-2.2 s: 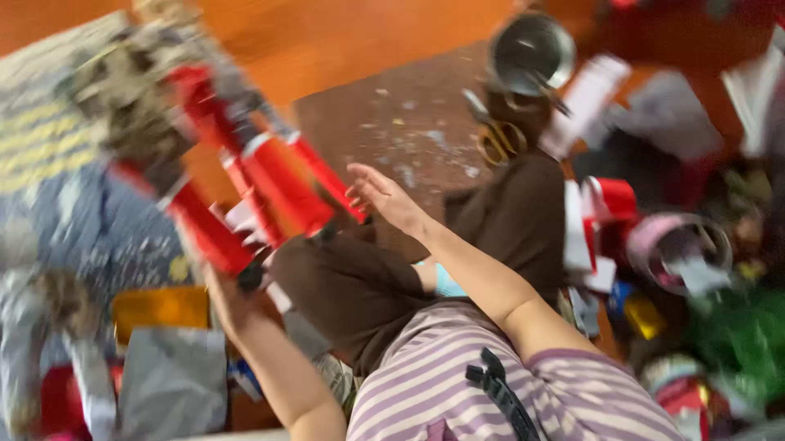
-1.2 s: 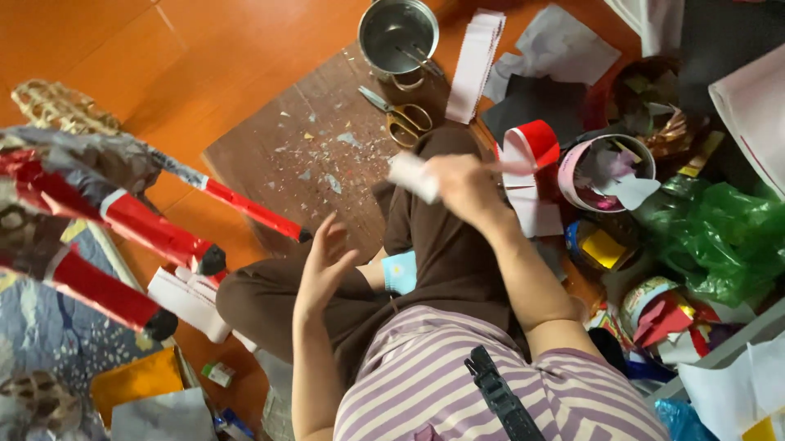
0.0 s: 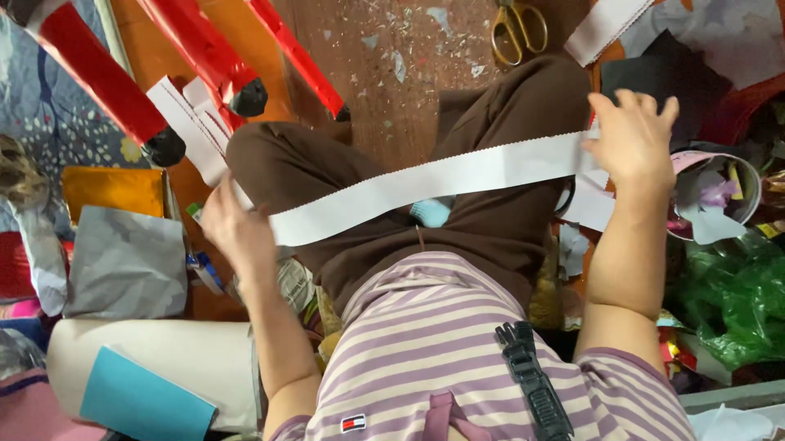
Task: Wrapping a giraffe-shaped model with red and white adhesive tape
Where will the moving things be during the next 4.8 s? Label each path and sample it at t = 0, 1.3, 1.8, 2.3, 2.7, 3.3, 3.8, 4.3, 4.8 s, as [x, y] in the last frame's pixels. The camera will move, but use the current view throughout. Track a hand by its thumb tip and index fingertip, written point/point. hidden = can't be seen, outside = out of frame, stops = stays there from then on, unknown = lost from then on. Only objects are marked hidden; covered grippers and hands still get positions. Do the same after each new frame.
red and white paper strip: [423, 181] [396, 183] [390, 213] [333, 278] [392, 198] [378, 126] [384, 23] [389, 18] [386, 32]
red and white paper strip: hidden hidden hidden [504, 174] [436, 143] hidden hidden hidden hidden
left hand: [263, 207]/[226, 173] [406, 170]/[409, 169] [387, 191]/[362, 202] [369, 166]/[391, 155] [394, 115]/[411, 140] [391, 99]/[378, 59] [393, 84]/[384, 74] [396, 90]/[385, 81] [382, 103]/[372, 90]
right hand: [584, 144]/[593, 99] [412, 158]/[411, 162] [405, 164]/[425, 177] [353, 191]/[348, 192] [297, 293]/[309, 283] [383, 90]/[385, 94] outside outside outside

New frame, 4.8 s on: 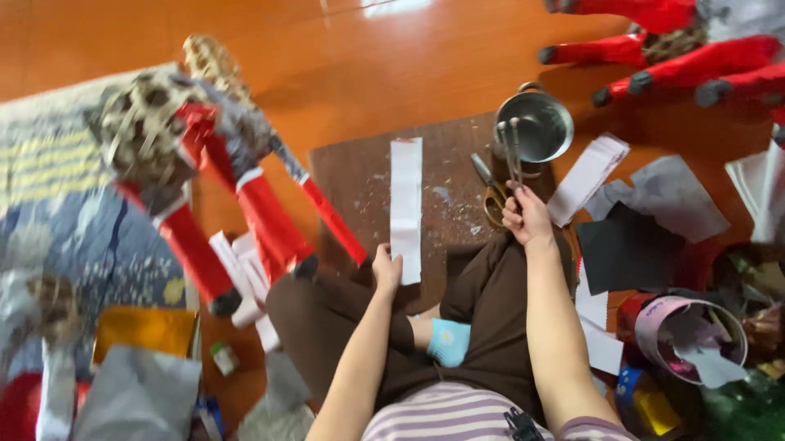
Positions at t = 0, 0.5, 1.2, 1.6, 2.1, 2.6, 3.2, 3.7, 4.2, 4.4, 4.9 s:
red and white paper strip: [406, 211] [404, 215] [401, 219] [397, 220] [398, 225] [393, 223] [392, 220] [402, 217] [397, 218] [398, 220] [386, 208]
pair of wooden glue sticks: [513, 153] [443, 219] [390, 155] [412, 261] [423, 205] [525, 143] [498, 157] [481, 177] [420, 239] [413, 198] [424, 280]
left hand: [399, 256]/[390, 245] [403, 254]/[394, 253] [397, 261]/[397, 262] [392, 263]/[392, 259] [392, 273]/[398, 265] [396, 263]/[396, 257] [404, 268]/[396, 262] [402, 269]/[399, 258] [405, 269]/[404, 258] [408, 269]/[408, 260] [398, 251]/[406, 250]
right hand: [516, 187]/[507, 181] [455, 242]/[454, 226] [423, 204]/[414, 186] [441, 286]/[436, 267] [430, 200]/[426, 186] [535, 151]/[537, 144] [498, 187]/[494, 187] [483, 213]/[481, 210] [437, 275]/[437, 264] [430, 233]/[430, 222] [462, 318]/[443, 292]

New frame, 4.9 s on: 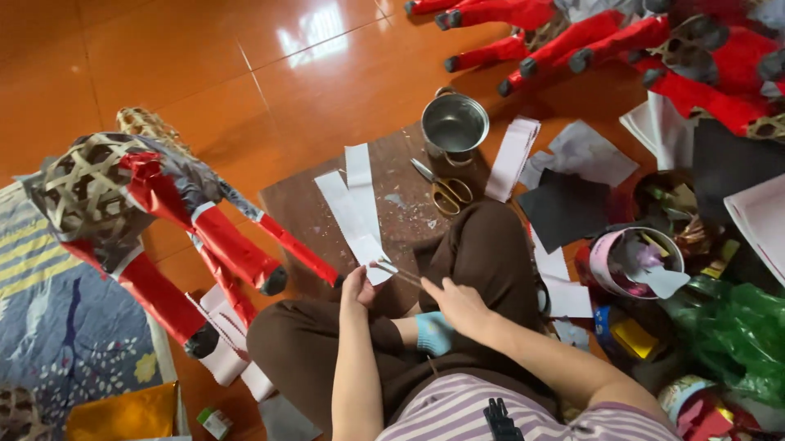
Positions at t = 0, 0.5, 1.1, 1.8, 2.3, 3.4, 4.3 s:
bamboo giraffe model with red legs: [145, 196] [145, 196] [145, 196] [145, 196] [145, 196] [145, 196] [229, 213]
red and white paper strip: [350, 223] [348, 225] [347, 223] [346, 224] [403, 243] [368, 322] [318, 309]
pair of wooden glue sticks: [400, 273] [424, 243] [404, 290] [449, 146] stops
left hand: [371, 260]/[378, 258] [359, 259]/[363, 256] [359, 258]/[363, 254] [372, 259]/[362, 246] [304, 274]/[319, 261] [238, 338]/[261, 311] [250, 322]/[258, 309]
right hand: [443, 295]/[419, 277] [464, 284]/[445, 262] [438, 310]/[437, 300] [419, 243]/[417, 244] [416, 253]/[416, 247] [385, 320]/[393, 317] [328, 304]/[314, 292]

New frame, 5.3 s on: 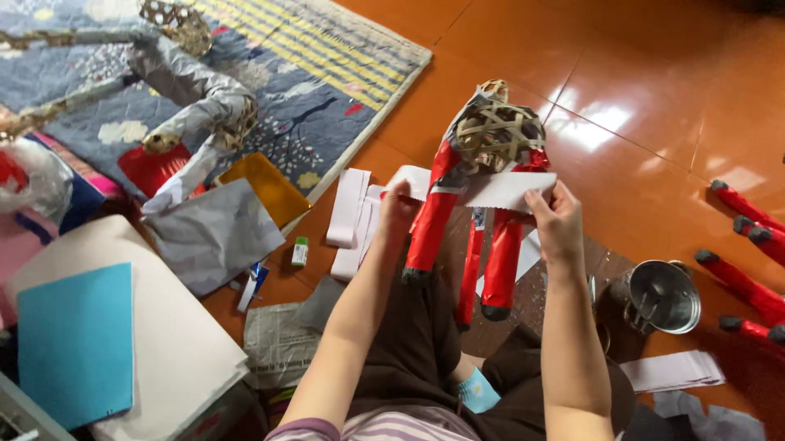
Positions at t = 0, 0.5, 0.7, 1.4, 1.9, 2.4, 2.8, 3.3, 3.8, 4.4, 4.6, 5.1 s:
bamboo giraffe model with red legs: [485, 159] [485, 159] [485, 159] [482, 158] [490, 154] [490, 159] [492, 162] [498, 165] [503, 173] stops
red and white paper strip: [485, 190] [491, 185] [497, 179] [491, 182] [486, 157] [476, 143] [452, 151] [453, 159] [466, 167] [475, 172] [475, 172] [473, 178]
left hand: [420, 173]/[413, 179] [425, 175]/[420, 177] [445, 177]/[440, 183] [470, 186]/[477, 174] [474, 197]/[487, 175] [477, 163]/[477, 156] [459, 154]/[460, 150] [451, 149]/[453, 145] [462, 141]/[469, 135] [479, 144]/[488, 133] [480, 143]/[490, 132] [492, 135]/[498, 134]
right hand: [521, 192]/[524, 193] [549, 183]/[553, 174] [553, 177]/[554, 168] [543, 194]/[545, 197] [520, 157]/[523, 159] [495, 139]/[496, 149] [487, 185]/[494, 154] [490, 177]/[501, 147] [499, 183]/[508, 151] [505, 185]/[516, 151] stops

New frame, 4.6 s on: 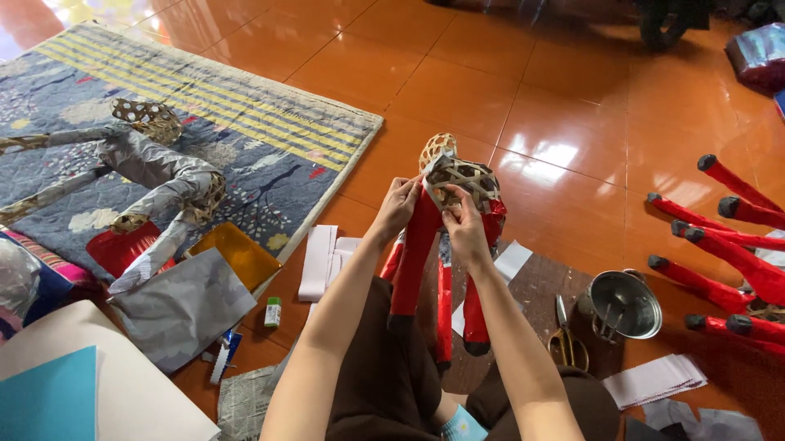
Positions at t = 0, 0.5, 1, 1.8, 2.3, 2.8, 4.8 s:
bamboo giraffe model with red legs: [451, 208] [452, 209] [453, 210] [442, 214] [394, 174] [397, 166] [397, 166]
red and white paper strip: [424, 211] [423, 216] [421, 213] [411, 216] [366, 177] [363, 168] [363, 168]
red and white paper strip: [507, 266] [507, 266] [507, 266] [507, 266] [507, 266] [480, 287] [482, 284]
left hand: [418, 183]/[426, 174] [426, 176]/[432, 174] [398, 185]/[409, 180] [394, 309]/[381, 279] [342, 258]/[343, 245] [448, 335]/[452, 336] unknown
right hand: [439, 214]/[441, 183] [439, 216]/[443, 186] [438, 212]/[441, 183] [447, 326]/[475, 297] [427, 287]/[439, 260] [464, 322]/[466, 326] [467, 322]/[467, 314]

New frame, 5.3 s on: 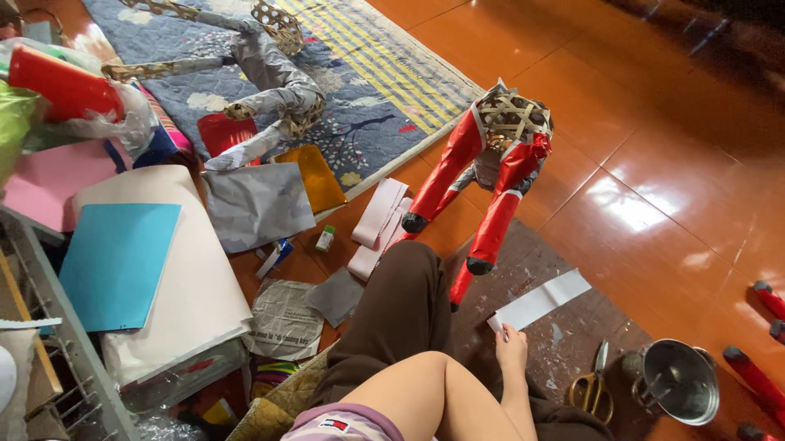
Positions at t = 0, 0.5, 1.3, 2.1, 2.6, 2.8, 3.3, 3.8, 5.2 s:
red and white paper strip: [540, 301] [538, 298] [533, 315] [531, 317] [529, 317] [526, 315] [524, 314] [522, 313] [515, 304]
pair of wooden glue sticks: [656, 392] [656, 392] [656, 392] [652, 359] [652, 368] [653, 367] [552, 340] [572, 294] [527, 328]
right hand: [499, 331]/[503, 323] [503, 332]/[506, 326] [500, 353]/[519, 338] [644, 359]/[654, 371] [640, 389]/[635, 384] [636, 390]/[631, 380] [546, 372]/[554, 360] [553, 327]/[568, 311] [520, 364]/[530, 352]

